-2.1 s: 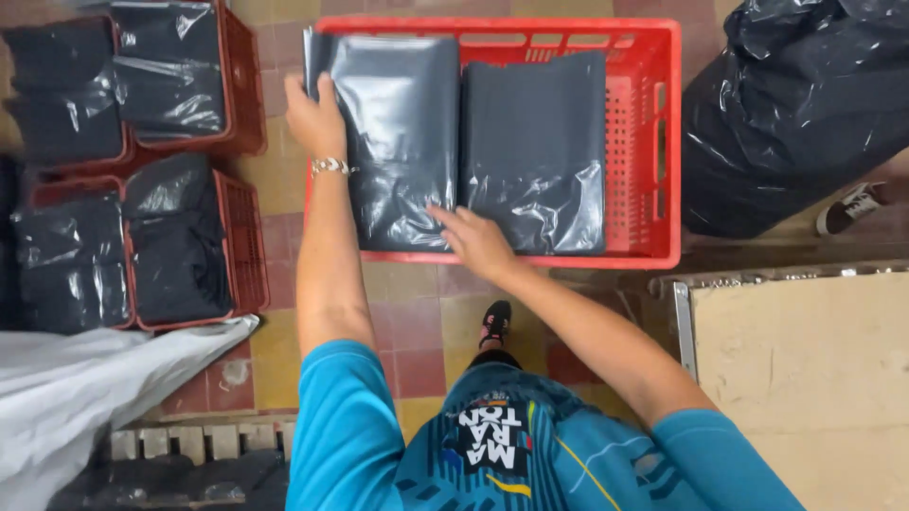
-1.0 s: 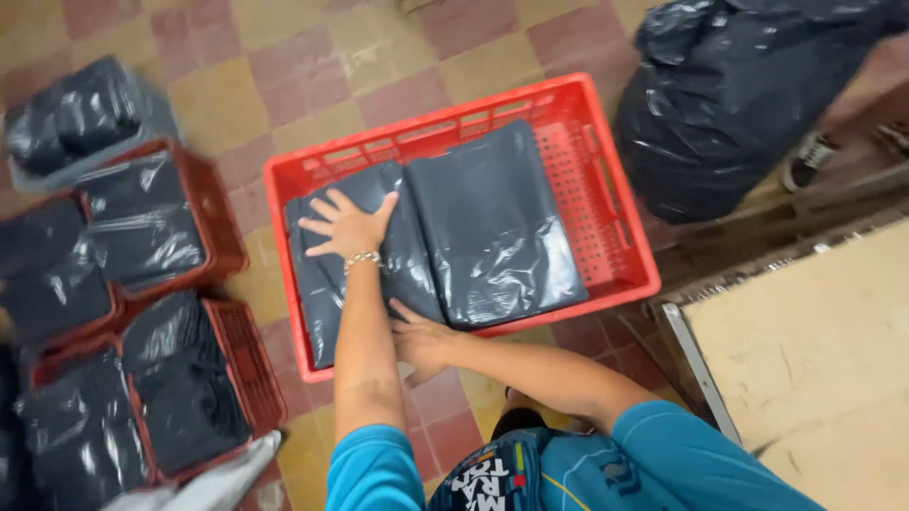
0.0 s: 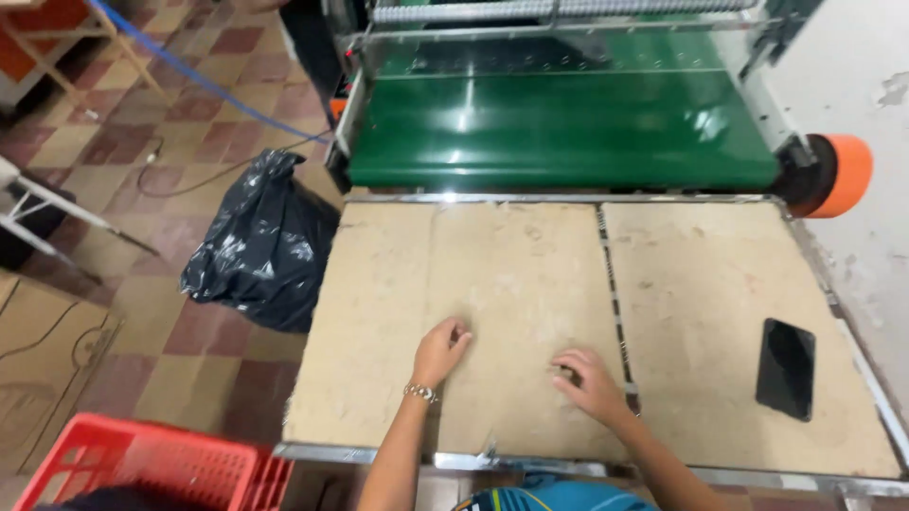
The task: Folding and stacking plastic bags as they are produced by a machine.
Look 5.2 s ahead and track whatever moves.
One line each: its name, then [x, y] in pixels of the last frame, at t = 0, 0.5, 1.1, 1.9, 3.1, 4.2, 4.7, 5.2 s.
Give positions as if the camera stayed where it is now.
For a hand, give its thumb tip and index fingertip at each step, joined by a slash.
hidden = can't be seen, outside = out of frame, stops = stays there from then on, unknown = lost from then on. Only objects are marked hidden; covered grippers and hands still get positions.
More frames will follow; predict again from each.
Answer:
black plastic bag bundle: [504, 54] [504, 54] [504, 54] [504, 54] [504, 54] [499, 142] [508, 165] [505, 303]
left hand: [466, 336]/[465, 331] [506, 315]/[501, 315] [506, 305]/[500, 311] [516, 299]/[510, 308] [520, 263]/[518, 273] [467, 181]/[475, 184] [458, 225]/[463, 228] [356, 258]/[338, 246]
right hand: [554, 378]/[551, 365] [640, 335]/[650, 316] [643, 331]/[650, 313] [640, 331]/[648, 312] [627, 303]/[638, 286] [623, 305]/[637, 287] [630, 288]/[671, 252] [751, 387]/[726, 411]

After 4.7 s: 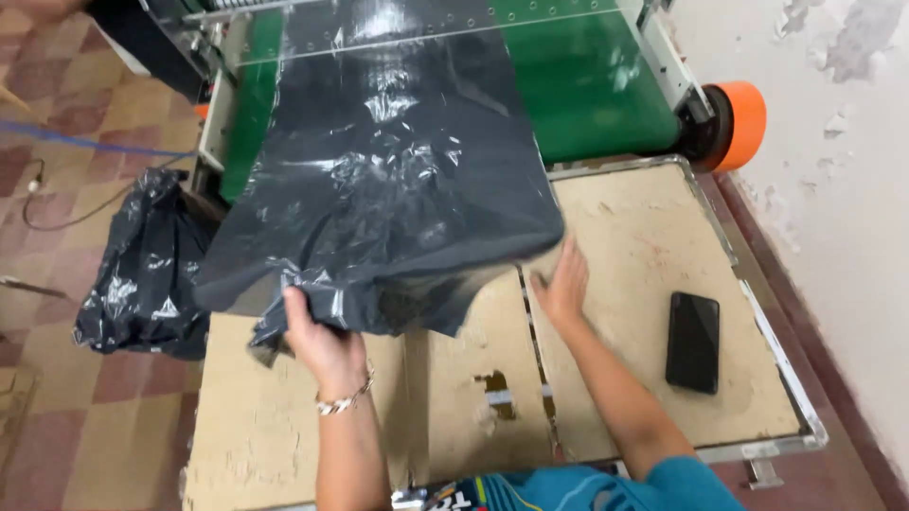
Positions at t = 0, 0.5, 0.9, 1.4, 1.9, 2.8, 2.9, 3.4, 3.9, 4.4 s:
black plastic bag bundle: [391, 163] [341, 360] [386, 265] [381, 257] [365, 283] [380, 297] [387, 298] [397, 256] [408, 266] [405, 279]
left hand: [281, 280]/[296, 277] [144, 351]/[118, 339] [243, 145]/[237, 147] [275, 371]/[258, 383] [249, 409]/[254, 419] [325, 405]/[301, 369] [353, 378]/[331, 344] [390, 299]/[385, 263] [379, 265]/[372, 238] [357, 270]/[348, 245]
right hand: [536, 280]/[571, 238] [624, 411]/[608, 432] [598, 254]/[598, 241] [568, 332]/[589, 314] [587, 348]/[599, 333] [500, 364]/[516, 328] [470, 357]/[483, 320] [412, 305]/[416, 266] [520, 166]/[548, 159] [526, 210]/[538, 190]

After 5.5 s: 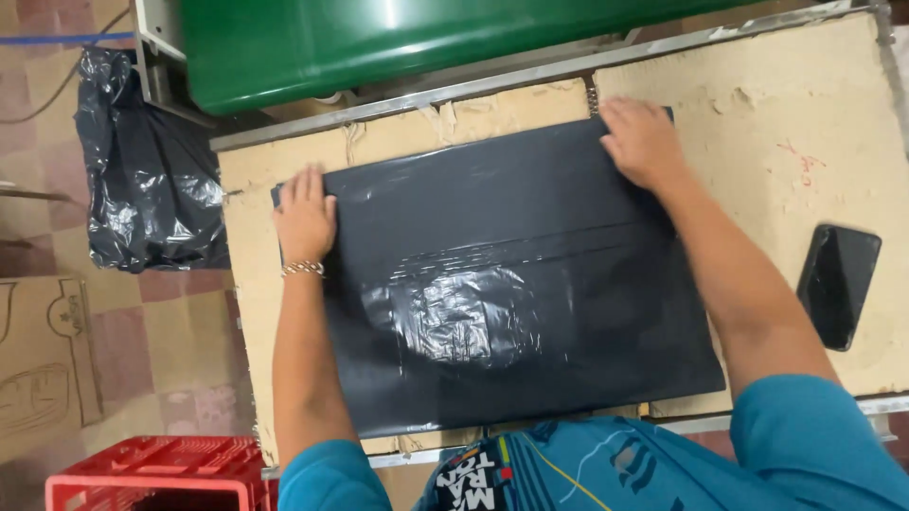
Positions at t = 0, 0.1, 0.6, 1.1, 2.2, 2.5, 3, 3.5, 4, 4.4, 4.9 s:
black plastic bag bundle: [497, 277] [499, 279] [485, 300] [488, 299] [492, 300] [488, 298] [492, 299] [517, 369] [582, 309] stops
left hand: [334, 200]/[323, 169] [317, 196]/[309, 176] [230, 269]/[228, 274] [324, 392]/[320, 393] [475, 297]/[463, 257] [408, 293]/[367, 256] [390, 391]/[389, 376] [479, 338]/[488, 352] [484, 324]/[475, 328] [488, 323]/[475, 330] [552, 266]/[525, 244]
right hand: [597, 139]/[596, 107] [618, 131]/[613, 112] [715, 169]/[717, 173] [683, 329]/[681, 333] [470, 299]/[482, 248] [547, 260]/[575, 212] [451, 395]/[448, 342] [509, 429]/[516, 435] [571, 393]/[567, 381] [630, 369]/[622, 352] [655, 324]/[684, 299]

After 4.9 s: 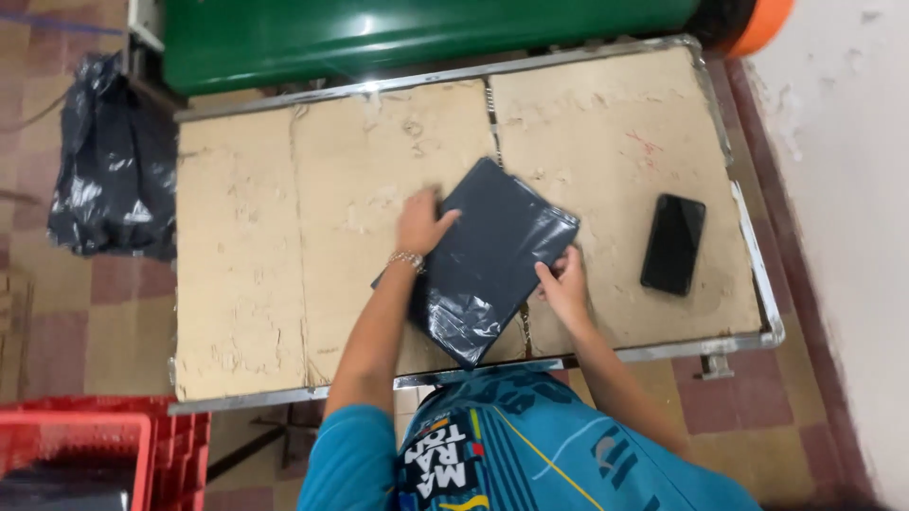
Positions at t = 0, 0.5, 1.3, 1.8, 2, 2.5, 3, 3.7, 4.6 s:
black plastic bag bundle: [486, 260] [437, 276] outside outside outside outside outside hidden hidden
left hand: [455, 213]/[436, 198] [349, 332]/[346, 311] outside outside outside outside outside [369, 313]/[363, 297] [361, 267]/[357, 269]
right hand: [538, 262]/[566, 247] [465, 290]/[468, 271] [131, 495]/[123, 483] outside outside outside [226, 460]/[215, 439] [496, 297]/[504, 279] [523, 266]/[538, 248]

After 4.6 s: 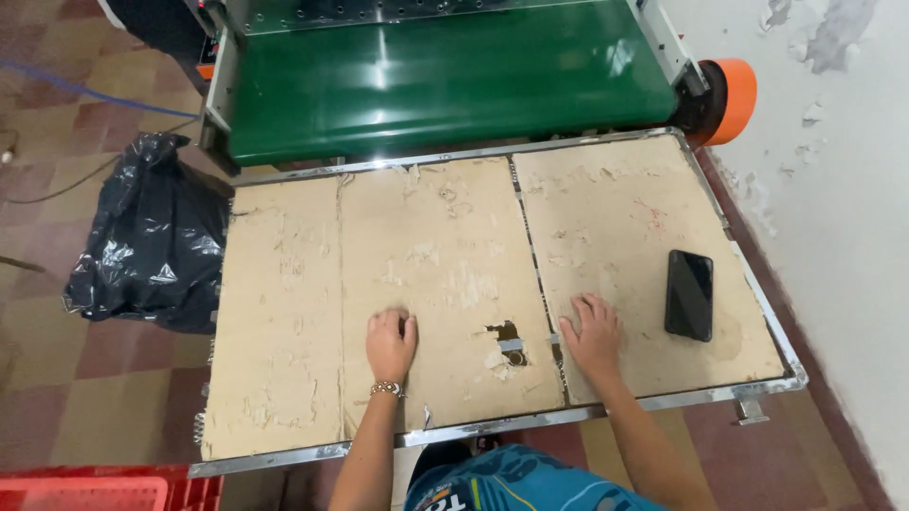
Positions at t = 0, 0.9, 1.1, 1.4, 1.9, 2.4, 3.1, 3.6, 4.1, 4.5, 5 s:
black plastic bag bundle: [405, 9] [405, 9] [405, 9] [405, 9] [405, 9] [405, 9] [405, 9] [405, 9] [408, 97] [407, 121] [386, 259]
left hand: [411, 317]/[406, 320] [411, 330]/[407, 331] [414, 333]/[409, 334] [413, 336]/[409, 337] [415, 335]/[410, 337] [416, 336]/[412, 337] [414, 279]/[412, 277] [420, 178]/[417, 189] [373, 146]/[383, 157] [359, 192]/[363, 195] [259, 426]/[272, 423]
right hand: [563, 316]/[574, 300] [548, 310]/[571, 293] [527, 308]/[556, 289] [518, 310]/[549, 290] [520, 309]/[549, 289] [519, 308]/[550, 290] [523, 312]/[551, 292] [529, 315]/[556, 289] [531, 315]/[543, 295] [559, 263]/[567, 233] [568, 297]/[580, 274]

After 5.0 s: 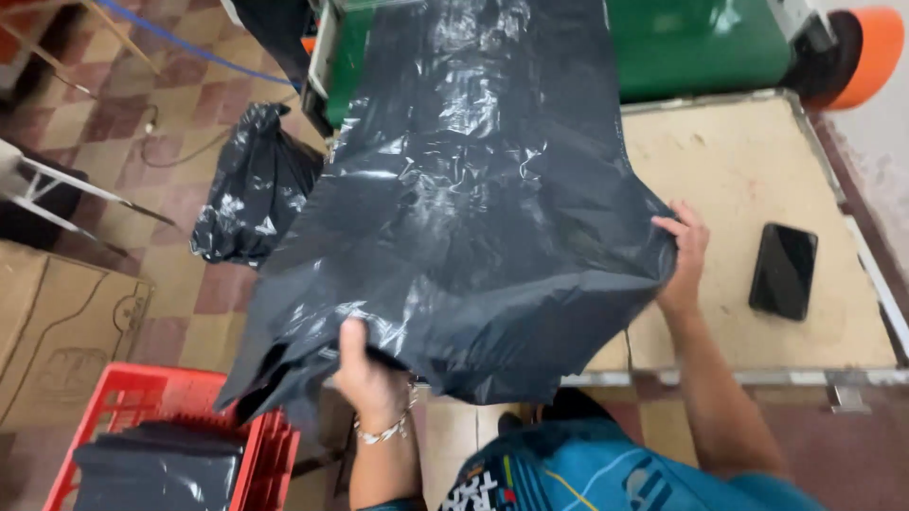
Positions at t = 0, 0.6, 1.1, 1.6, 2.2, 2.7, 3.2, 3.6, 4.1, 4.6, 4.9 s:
black plastic bag bundle: [462, 206] [501, 238] [513, 95] [491, 131] [483, 196] [492, 177] [490, 126] [497, 101] [494, 105] [505, 148] [505, 106]
left hand: [353, 313]/[361, 318] [284, 336]/[267, 332] [370, 211]/[338, 209] [343, 288]/[340, 301] [348, 342]/[328, 336] [411, 335]/[377, 310] [439, 228]/[420, 202] [424, 182]/[407, 160] [466, 181]/[457, 154] [387, 244]/[376, 237] [338, 202]/[336, 185]
right hand: [642, 242]/[657, 220] [795, 370]/[750, 378] [631, 174]/[643, 176] [667, 261]/[689, 246] [679, 324]/[703, 304] [590, 317]/[612, 282] [597, 241]/[622, 208] [586, 153]/[602, 126] [604, 107]/[620, 96] [626, 159]/[625, 157] [654, 169]/[634, 166]

